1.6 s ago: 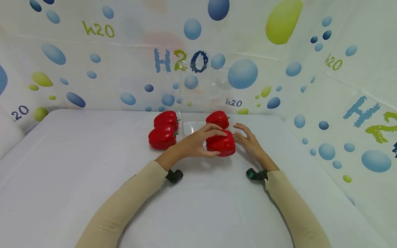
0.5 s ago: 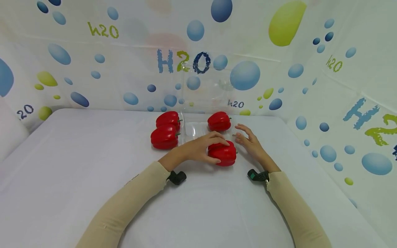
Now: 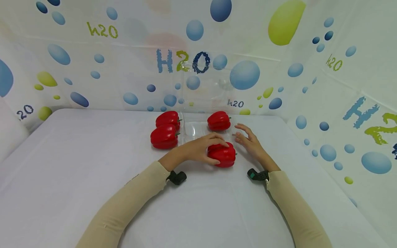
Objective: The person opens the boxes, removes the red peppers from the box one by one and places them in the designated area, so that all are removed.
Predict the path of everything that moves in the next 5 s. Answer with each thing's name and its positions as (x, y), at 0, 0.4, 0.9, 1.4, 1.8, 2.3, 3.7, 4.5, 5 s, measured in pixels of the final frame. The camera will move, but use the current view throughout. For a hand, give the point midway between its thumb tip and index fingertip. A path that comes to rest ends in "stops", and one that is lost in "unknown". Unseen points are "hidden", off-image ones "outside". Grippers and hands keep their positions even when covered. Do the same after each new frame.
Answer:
left hand: (218, 155) (218, 155) (218, 155) (218, 153) (218, 151) (218, 150) (217, 136) (217, 127) (216, 124)

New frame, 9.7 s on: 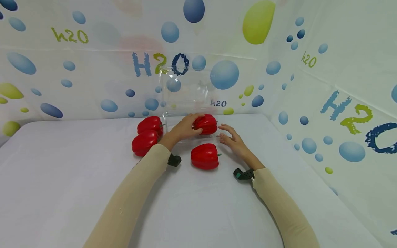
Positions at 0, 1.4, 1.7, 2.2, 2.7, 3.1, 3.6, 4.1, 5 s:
red bell pepper: (205, 125) (205, 124) (204, 123) (203, 124) (202, 124) (200, 125) (198, 125) (198, 126) (192, 130)
left hand: (198, 124) (198, 124) (196, 124) (195, 125) (193, 126) (191, 128) (189, 128) (188, 130) (183, 133)

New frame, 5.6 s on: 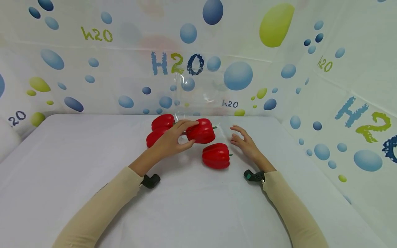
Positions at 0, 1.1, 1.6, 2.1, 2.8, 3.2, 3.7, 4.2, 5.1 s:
red bell pepper: (200, 131) (194, 137) (191, 142) (190, 147) (187, 152) stops
left hand: (191, 134) (183, 141) (180, 145) (179, 150) (177, 153) stops

